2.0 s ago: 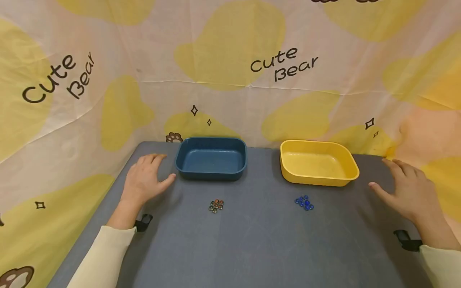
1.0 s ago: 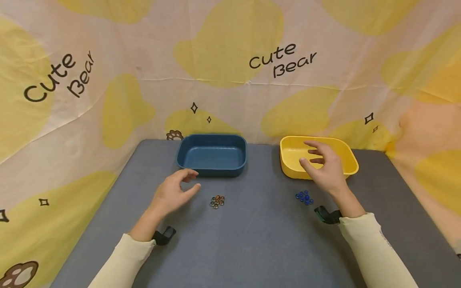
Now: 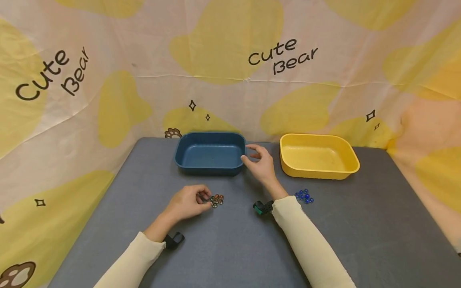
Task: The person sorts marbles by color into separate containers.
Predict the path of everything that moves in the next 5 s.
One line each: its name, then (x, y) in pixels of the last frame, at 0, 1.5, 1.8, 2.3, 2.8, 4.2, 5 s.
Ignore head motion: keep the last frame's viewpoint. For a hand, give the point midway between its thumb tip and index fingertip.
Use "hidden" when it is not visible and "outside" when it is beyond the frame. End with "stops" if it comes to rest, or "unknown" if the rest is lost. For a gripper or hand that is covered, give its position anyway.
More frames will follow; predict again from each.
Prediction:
greenish glass marble: (212, 203) (211, 203) (210, 196) (202, 168) (203, 151) (214, 153) (218, 153)
left hand: (208, 202) (208, 204) (205, 196) (199, 172) (200, 154) (212, 156) (213, 154)

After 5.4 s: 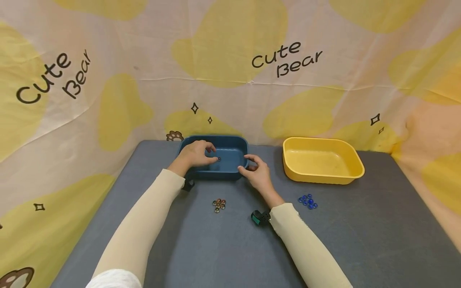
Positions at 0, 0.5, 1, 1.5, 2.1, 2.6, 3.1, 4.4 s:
greenish glass marble: (214, 202) (214, 202) (214, 202) (214, 202) (214, 202) (215, 202) (215, 201) (213, 189)
left hand: (214, 156) (209, 163) (205, 173) (209, 192) (211, 202) (211, 202) (211, 204) (210, 191)

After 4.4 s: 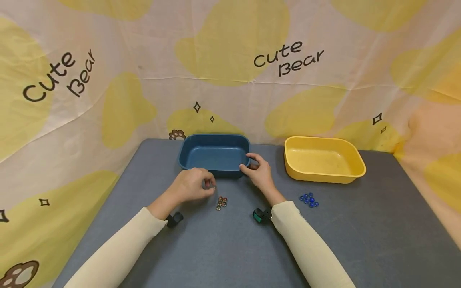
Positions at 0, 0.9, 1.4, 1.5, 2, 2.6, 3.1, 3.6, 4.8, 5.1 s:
greenish glass marble: (215, 187) (212, 161) (213, 152) (213, 153) (213, 157) (212, 160) (213, 161) hidden (212, 161) (212, 161)
left hand: (211, 189) (209, 163) (210, 155) (211, 154) (210, 158) (209, 161) (210, 161) (210, 158) (211, 182) (211, 195)

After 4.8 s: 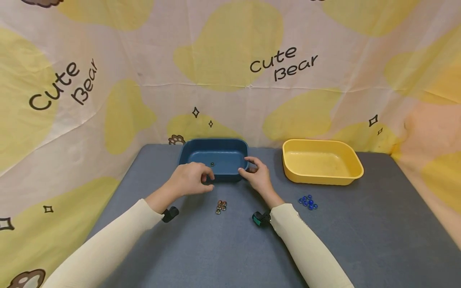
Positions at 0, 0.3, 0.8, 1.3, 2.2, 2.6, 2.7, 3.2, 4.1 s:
greenish glass marble: (218, 212) (218, 212) (218, 212) (219, 211) (219, 211) (218, 210) (218, 211) (219, 209) (215, 180)
left hand: (210, 185) (211, 198) (213, 212) (216, 213) (215, 212) (214, 212) (215, 213) (215, 211) (211, 182)

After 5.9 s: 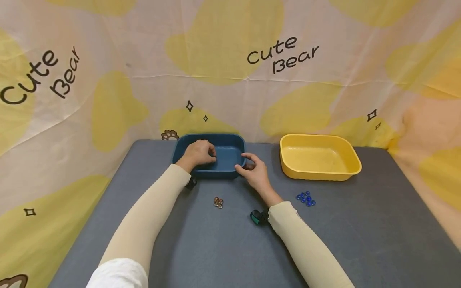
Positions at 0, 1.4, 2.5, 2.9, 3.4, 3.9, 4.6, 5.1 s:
amber glass marble: (216, 198) (216, 198) (216, 198) (216, 198) (216, 198) (216, 199) (216, 198) (215, 188)
left hand: (213, 159) (209, 155) (211, 181) (212, 191) (214, 200) (214, 201) (213, 200) (212, 190)

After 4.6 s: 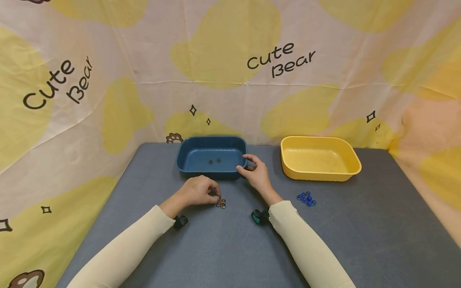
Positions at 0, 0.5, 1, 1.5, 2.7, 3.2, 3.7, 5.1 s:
amber glass marble: (219, 198) (218, 188) (216, 172) (211, 159) (206, 158) (207, 158) hidden (207, 160)
left hand: (216, 199) (214, 190) (213, 174) (209, 161) (203, 159) (204, 160) (205, 157) (210, 166)

